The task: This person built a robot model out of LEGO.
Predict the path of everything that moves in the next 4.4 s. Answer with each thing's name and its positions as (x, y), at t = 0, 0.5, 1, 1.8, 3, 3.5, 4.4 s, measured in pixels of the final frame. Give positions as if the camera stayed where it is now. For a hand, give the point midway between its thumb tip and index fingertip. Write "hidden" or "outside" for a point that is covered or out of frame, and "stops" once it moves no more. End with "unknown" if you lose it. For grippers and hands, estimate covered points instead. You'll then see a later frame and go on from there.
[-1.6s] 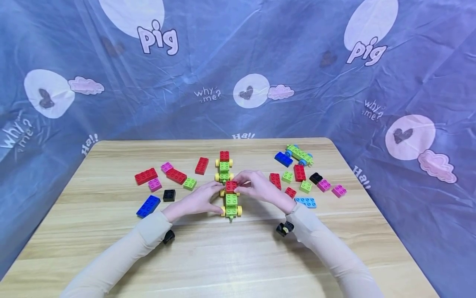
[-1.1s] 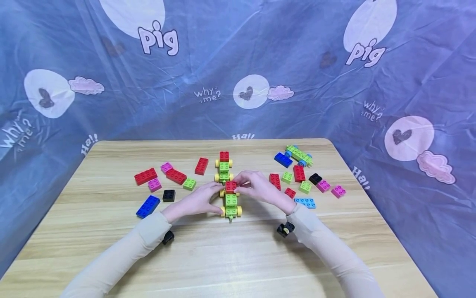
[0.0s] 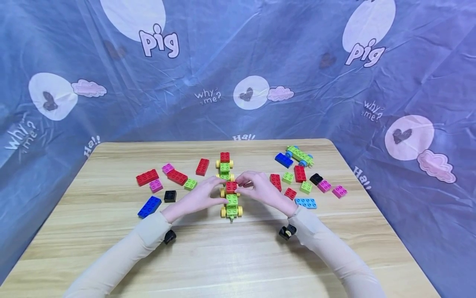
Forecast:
light blue flat plate: (306, 203) (306, 203) (306, 203) hidden (305, 202) (304, 206) (292, 214)
left hand: (232, 191) (232, 186) (233, 187) (233, 187) (235, 186) (238, 187) (242, 183)
right hand: (239, 188) (239, 188) (240, 189) (265, 184) (312, 203) (314, 209) (305, 216)

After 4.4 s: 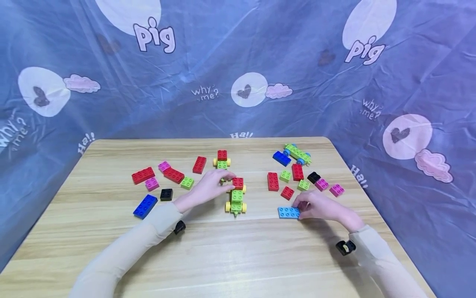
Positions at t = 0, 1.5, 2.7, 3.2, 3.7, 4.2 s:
small red square brick: (237, 183) (247, 171) (246, 159) stops
green brick car with yellow wheels: (237, 199) (246, 185) (246, 174) stops
light blue flat plate: (289, 213) (268, 213) (249, 209) (241, 206) stops
left hand: (239, 182) (249, 170) (249, 158) (249, 156) (249, 154) (240, 152)
right hand: (302, 215) (280, 216) (259, 210) (251, 208) stops

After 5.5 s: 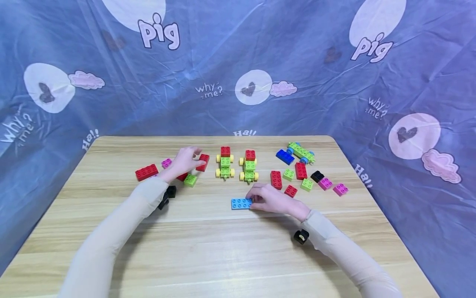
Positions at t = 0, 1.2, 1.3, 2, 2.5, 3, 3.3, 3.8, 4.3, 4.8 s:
long red brick: (202, 162) (203, 159) (203, 160) (199, 158) (206, 176) (216, 188) (220, 194) (222, 196) stops
left hand: (207, 156) (208, 161) (208, 161) (204, 158) (212, 177) (223, 190) (227, 195) (229, 198) (230, 199) (232, 200)

